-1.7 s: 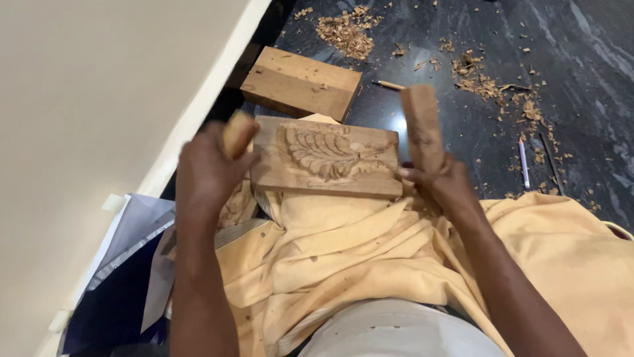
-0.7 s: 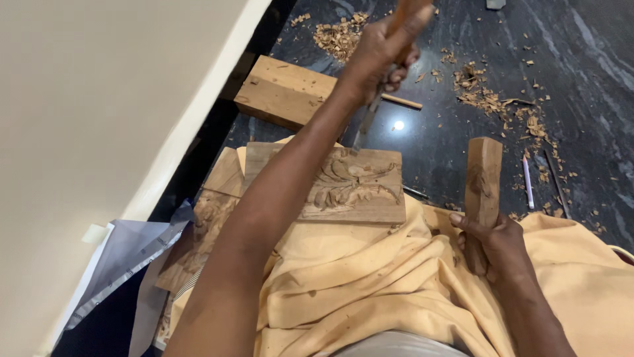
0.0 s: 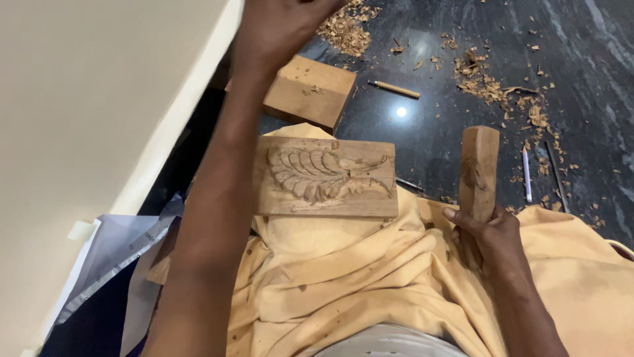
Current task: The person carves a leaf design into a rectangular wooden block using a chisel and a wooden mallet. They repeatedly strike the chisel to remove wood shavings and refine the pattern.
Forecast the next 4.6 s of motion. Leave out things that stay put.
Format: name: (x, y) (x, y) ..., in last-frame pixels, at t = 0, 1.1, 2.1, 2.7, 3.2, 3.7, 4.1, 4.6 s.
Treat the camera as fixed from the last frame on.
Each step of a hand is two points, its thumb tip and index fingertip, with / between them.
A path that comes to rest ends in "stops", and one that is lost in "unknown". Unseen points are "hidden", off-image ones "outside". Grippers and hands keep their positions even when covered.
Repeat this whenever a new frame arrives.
wooden-handled chisel: hidden (306, 83) (343, 103) (359, 111) (376, 113) (326, 106) (317, 91) (340, 101)
wooden mallet: (477, 188) (465, 193) (467, 192) (584, 131) (565, 92) (507, 108) (507, 145) (550, 117)
right hand: (449, 212)/(462, 209) (438, 217)/(453, 208) (438, 219)/(453, 209) (520, 155)/(542, 148) (477, 131)/(515, 95) (456, 155)/(495, 133) (460, 188)/(480, 175) (483, 168)/(513, 150)

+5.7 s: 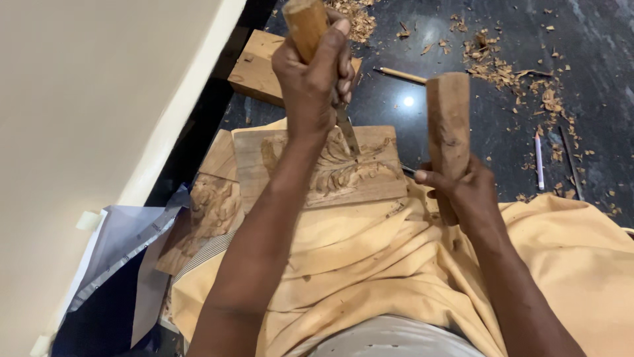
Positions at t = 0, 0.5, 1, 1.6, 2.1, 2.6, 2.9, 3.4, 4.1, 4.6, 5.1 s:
wooden-handled chisel: (325, 71) (318, 74) (394, 88) (398, 108) (308, 82) (298, 82) (200, 91) (230, 231) (366, 74) (349, 80) (364, 64)
wooden mallet: (449, 141) (467, 136) (524, 102) (477, 65) (551, 101) (480, 186) (478, 187) (478, 187) (478, 187) (478, 187) (470, 191)
wooden block with leaf carving: (320, 168) (320, 168) (320, 168) (320, 168) (307, 171) (306, 175) (310, 166) (310, 158) (424, 95) (427, 78) (408, 103)
left hand: (340, 25)/(345, 28) (334, 32)/(335, 41) (432, 74)/(425, 51) (424, 101)/(417, 79) (332, 57)/(316, 46) (324, 69)/(323, 47) (254, 62)/(233, 35) (256, 205)/(246, 213) (387, 76)/(369, 87) (381, 74)/(376, 63) (391, 52)/(379, 33)
right hand: (420, 174)/(436, 158) (433, 170)/(452, 157) (471, 149)/(504, 125) (501, 106)/(538, 35) (496, 154)/(559, 98) (467, 210)/(497, 189) (395, 136)/(417, 114) (378, 124)/(369, 136) (492, 82)/(478, 103) (462, 109)/(481, 84) (397, 140)/(425, 92)

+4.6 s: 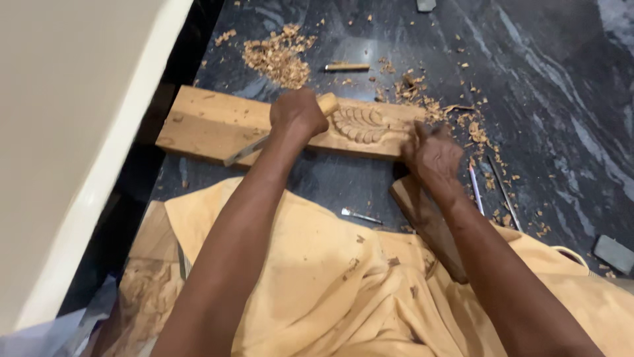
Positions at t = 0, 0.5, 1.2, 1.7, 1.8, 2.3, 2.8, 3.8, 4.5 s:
wooden-handled chisel: (284, 129) (298, 116) (281, 131) (297, 124) (295, 122) (348, 113) (348, 122) (336, 124) (358, 125)
wooden mallet: (424, 220) (418, 227) (411, 237) (421, 232) (421, 228) (429, 229) (580, 163) (597, 97) (527, 89)
wooden block with leaf carving: (365, 128) (349, 154) (346, 165) stops
left hand: (317, 121)/(311, 109) (324, 103)/(309, 84) (292, 100)/(290, 97) (317, 114)/(311, 106) (316, 113)/(311, 102) (366, 91)/(367, 82) (372, 95)/(366, 93) (353, 94)/(351, 94) (382, 102)/(382, 102)
right hand: (402, 145)/(416, 120) (343, 186)/(364, 132) (423, 273)/(434, 245) (434, 263)/(442, 235) (440, 262)/(447, 239) (443, 264)/(453, 241) (521, 213)/(541, 189) (529, 109)/(555, 108) (486, 88)/(491, 102)

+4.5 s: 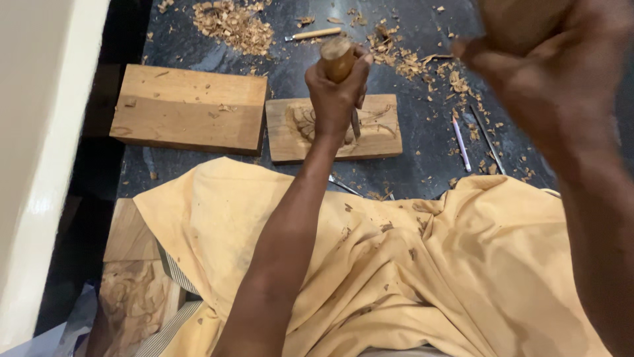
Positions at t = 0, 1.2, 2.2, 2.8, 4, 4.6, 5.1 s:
wooden-handled chisel: (345, 87) (335, 98) (356, 85) (314, 62) (429, 145) (426, 150) (425, 149)
wooden mallet: (525, 25) (434, 35) (415, 30) (493, 172) (604, 226) (589, 214) (508, 170)
left hand: (368, 60)/(368, 60) (342, 70)/(345, 65) (377, 68)/(371, 55) (330, 27)/(326, 22) (470, 151)/(457, 136) (458, 156)/(458, 139) (457, 155)/(455, 141)
right hand: (484, 26)/(488, 42) (453, 71)/(471, 17) (450, 65)/(465, 19) (465, 192)/(475, 192) (564, 214)/(575, 220) (520, 197)/(549, 199) (487, 195)/(533, 186)

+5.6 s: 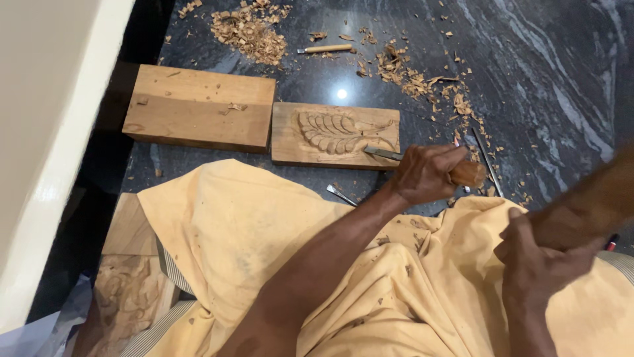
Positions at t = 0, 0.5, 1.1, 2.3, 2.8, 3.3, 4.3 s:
wooden-handled chisel: (429, 164) (421, 160) (423, 156) (428, 162) (422, 160) (426, 161) (417, 157)
wooden mallet: (580, 213) (498, 190) (549, 195) (568, 196) (508, 187) (574, 234) (539, 209)
left hand: (459, 169)/(460, 160) (452, 168)/(459, 149) (453, 162)/(453, 150) (463, 172)/(460, 156) (460, 168)/(454, 159) (456, 172)/(458, 158) (447, 168)/(444, 159)
right hand: (502, 216)/(552, 207) (478, 214)/(527, 206) (488, 208)/(533, 208) (504, 216)/(546, 213) (480, 216)/(535, 214) (487, 223)/(535, 221) (467, 221)/(514, 221)

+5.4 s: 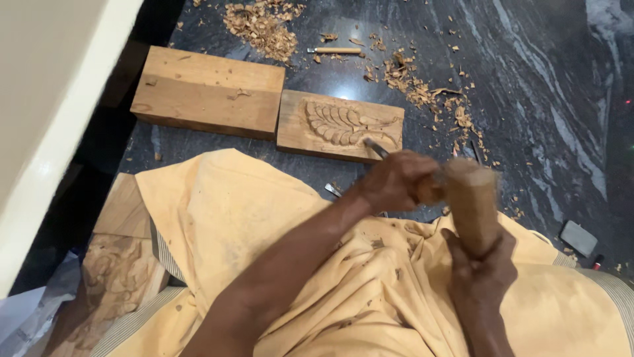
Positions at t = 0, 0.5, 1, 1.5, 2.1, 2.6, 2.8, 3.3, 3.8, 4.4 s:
wooden-handled chisel: (406, 173) (434, 163) (436, 155) (440, 154) (437, 145) (433, 146) (436, 143) (436, 149) (430, 148) (425, 148)
wooden mallet: (475, 216) (570, 225) (571, 232) (539, 176) (523, 171) (581, 194) (585, 212) (570, 176) (516, 167) (511, 168)
left hand: (442, 194)/(430, 185) (460, 175)/(462, 165) (465, 162)/(466, 148) (473, 152)/(475, 146) (467, 150)/(470, 137) (465, 144)/(467, 136) (469, 143)/(469, 132) (463, 152)/(473, 133) (463, 149)/(468, 141) (453, 153)/(460, 137)
right hand: (454, 234)/(496, 228) (508, 234)/(542, 234) (518, 230)/(571, 229) (503, 201)/(534, 196) (489, 198)/(520, 186) (529, 201)/(568, 197) (546, 203)/(569, 206) (508, 191)/(535, 189) (500, 194)/(525, 191) (489, 194)/(518, 190)

